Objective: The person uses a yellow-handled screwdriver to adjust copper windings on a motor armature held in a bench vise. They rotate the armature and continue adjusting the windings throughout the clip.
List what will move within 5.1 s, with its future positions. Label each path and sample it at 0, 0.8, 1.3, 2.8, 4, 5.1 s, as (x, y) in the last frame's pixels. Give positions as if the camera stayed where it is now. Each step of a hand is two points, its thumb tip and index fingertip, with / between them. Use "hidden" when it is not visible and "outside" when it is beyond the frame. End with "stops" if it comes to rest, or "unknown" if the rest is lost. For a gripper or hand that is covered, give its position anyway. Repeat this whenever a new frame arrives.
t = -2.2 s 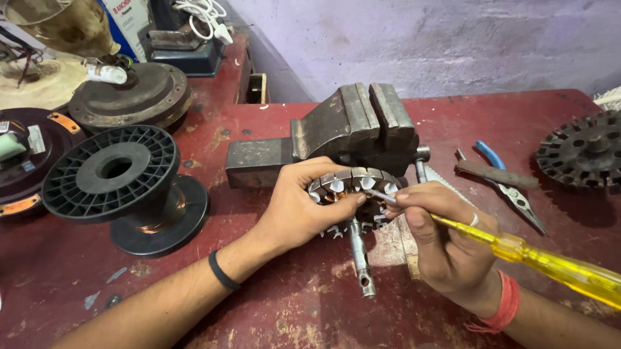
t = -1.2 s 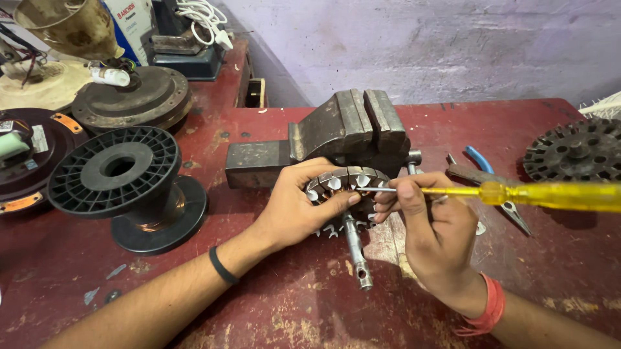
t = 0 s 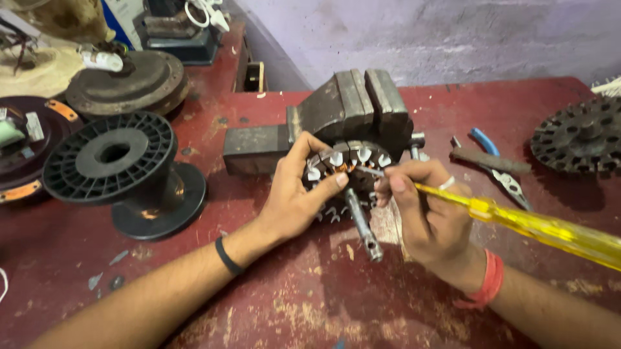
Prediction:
yellow-handled screwdriver: (469, 204) (493, 199) (503, 189) (476, 217) (504, 184) (449, 150)
motor armature with copper windings and shaft: (345, 184) (352, 181) (360, 187) (357, 184) (349, 232) (357, 237)
left hand: (344, 177)/(327, 160) (348, 175)/(338, 156) (362, 187)/(360, 162) (359, 175)/(355, 156) (331, 238)/(335, 207) (340, 249)/(348, 215)
right hand: (398, 178)/(393, 178) (423, 175)/(414, 171) (417, 180)/(412, 175) (398, 186)/(396, 183) (432, 199)/(414, 200) (402, 178)/(389, 201)

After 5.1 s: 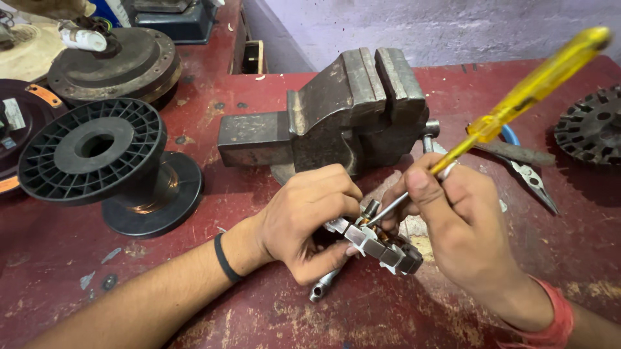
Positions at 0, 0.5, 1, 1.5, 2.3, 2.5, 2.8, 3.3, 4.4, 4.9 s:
yellow-handled screwdriver: (472, 140) (566, 233) (476, 304) (481, 303) (521, 179) (506, 168) (454, 145) (524, 151) (570, 189) (600, 131)
motor armature with copper windings and shaft: (365, 239) (365, 235) (365, 236) (364, 237) (364, 237) (365, 238) (370, 240) (368, 236) (359, 223) (352, 207)
left hand: (345, 252)/(354, 215) (348, 249)/(358, 214) (349, 252)/(361, 215) (352, 252)/(362, 213) (350, 250)/(355, 218) (350, 251)/(358, 217) (352, 247)/(376, 216) (358, 255)/(379, 224) (367, 235)/(365, 201) (363, 222)/(355, 193)
right hand: (416, 173)/(400, 197) (454, 227)/(432, 222) (399, 271)/(410, 250) (408, 269)/(411, 250) (456, 197)/(426, 207) (444, 195)/(419, 201) (420, 170)/(399, 190) (474, 164)/(447, 179) (485, 195)/(455, 192) (512, 146)/(475, 149)

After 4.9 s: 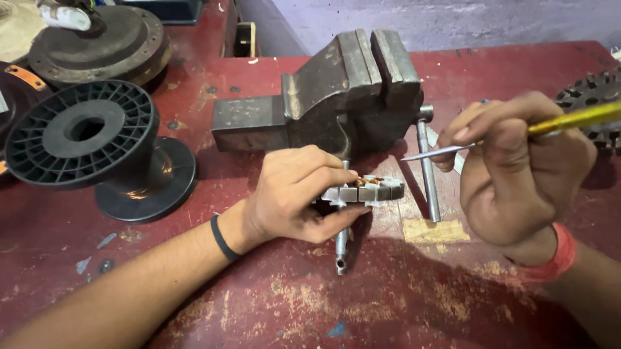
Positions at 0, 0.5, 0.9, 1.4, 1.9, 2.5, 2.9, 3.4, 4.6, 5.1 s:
yellow-handled screwdriver: (597, 115) (518, 112) (512, 136) (509, 141) (482, 110) (485, 71) (498, 74) (484, 99) (445, 81) (493, 228)
left hand: (360, 206)/(352, 177) (351, 204)/(347, 171) (353, 201)/(349, 167) (353, 201)/(348, 168) (353, 203)/(349, 169) (356, 197)/(360, 166) (347, 203)/(367, 165) (355, 198)/(364, 162) (357, 205)/(360, 177) (328, 195)/(328, 153)
right hand: (510, 131)/(473, 134) (442, 148)/(418, 148) (423, 158)/(410, 164) (421, 161)/(407, 164) (410, 143)/(395, 152) (439, 109)/(416, 126) (445, 116)/(420, 131) (419, 140)/(404, 150) (399, 124)/(392, 149) (427, 184)/(423, 165)

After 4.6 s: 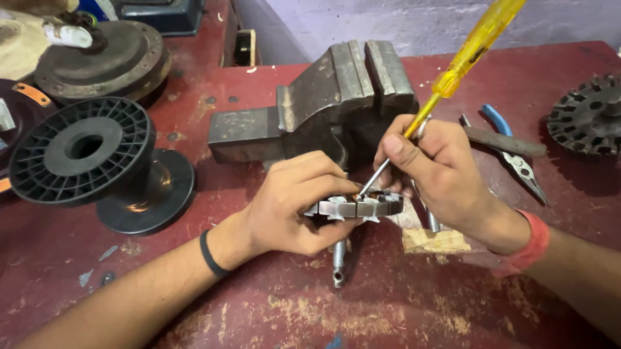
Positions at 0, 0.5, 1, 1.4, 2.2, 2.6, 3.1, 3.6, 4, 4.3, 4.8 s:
yellow-handled screwdriver: (437, 96) (484, 246) (434, 242) (435, 242) (460, 262) (528, 235) (530, 185) (532, 142) (510, 152) (484, 81) (476, 117)
motor armature with copper windings and shaft: (347, 206) (343, 204) (340, 199) (341, 203) (353, 200) (369, 210) (359, 195) (351, 194) stops
left hand: (351, 220)/(353, 193) (321, 213)/(320, 170) (331, 224)/(331, 178) (350, 228)/(354, 185) (319, 223)/(326, 169) (348, 223)/(352, 192) (328, 204)/(342, 183) (358, 212)/(350, 174) (353, 215)/(339, 188) stops
right hand: (392, 138)/(385, 163) (418, 201)/(415, 181) (362, 224)/(395, 191) (369, 222)/(394, 196) (404, 219)/(428, 212) (504, 238)/(490, 246) (562, 254)/(532, 252) (423, 131)/(417, 111) (414, 155)/(398, 138) (409, 151)/(395, 161) (403, 174)/(392, 183)

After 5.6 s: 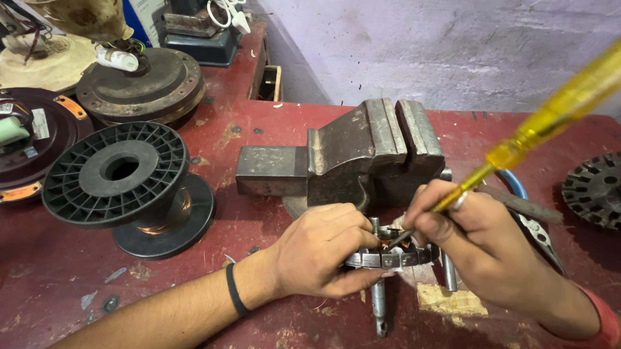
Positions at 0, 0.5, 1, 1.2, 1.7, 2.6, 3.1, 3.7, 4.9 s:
yellow-handled screwdriver: (488, 168) (457, 151) (511, 159) (490, 164) (561, 186) outside (562, 276) (568, 291) (554, 331)
motor armature with copper windings and shaft: (378, 252) (382, 250) (382, 250) (380, 248) (382, 251) (378, 244) (375, 237) (381, 243) (367, 239)
left hand: (384, 276)/(371, 245) (385, 271)/(377, 242) (380, 271)/(384, 236) (380, 269)/(378, 236) (376, 267)/(387, 236) (391, 238)/(379, 186) (381, 232)/(381, 198) (384, 242)/(386, 209) (365, 218)/(373, 205)
right hand: (419, 220)/(413, 229) (412, 198)/(407, 217) (440, 204)/(423, 217) (423, 213)/(411, 225) (463, 213)/(442, 218) (515, 271)/(487, 260) (457, 253)/(440, 237) (457, 256)/(442, 244) (480, 252)/(491, 232)

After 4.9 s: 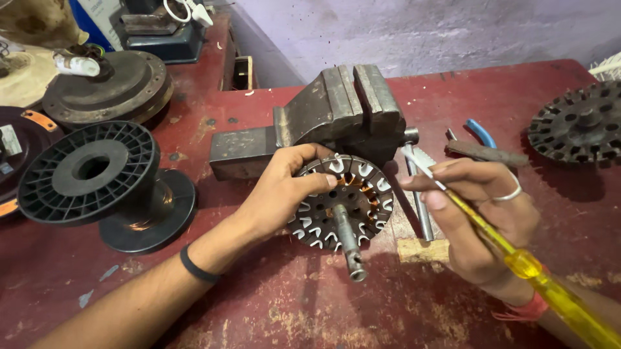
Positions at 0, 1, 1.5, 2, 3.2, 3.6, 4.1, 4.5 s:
yellow-handled screwdriver: (506, 250) (490, 254) (475, 257) (519, 253) (479, 246) (471, 249) (489, 236) (484, 237)
motor armature with copper windings and shaft: (339, 202) (336, 208) (339, 207) (322, 204) (337, 213) stops
left hand: (333, 181)/(342, 169) (348, 203)/(352, 187) (346, 206)/(350, 182) (330, 206)/(343, 164) (355, 201)/(352, 182) (351, 198)/(348, 183) stops
right hand: (438, 192)/(446, 171) (395, 213)/(396, 203) (388, 212)/(388, 205) (427, 209)/(418, 197) (389, 208)/(389, 200) (390, 211)/(389, 208) (399, 206)/(395, 201) (396, 207)/(392, 202)

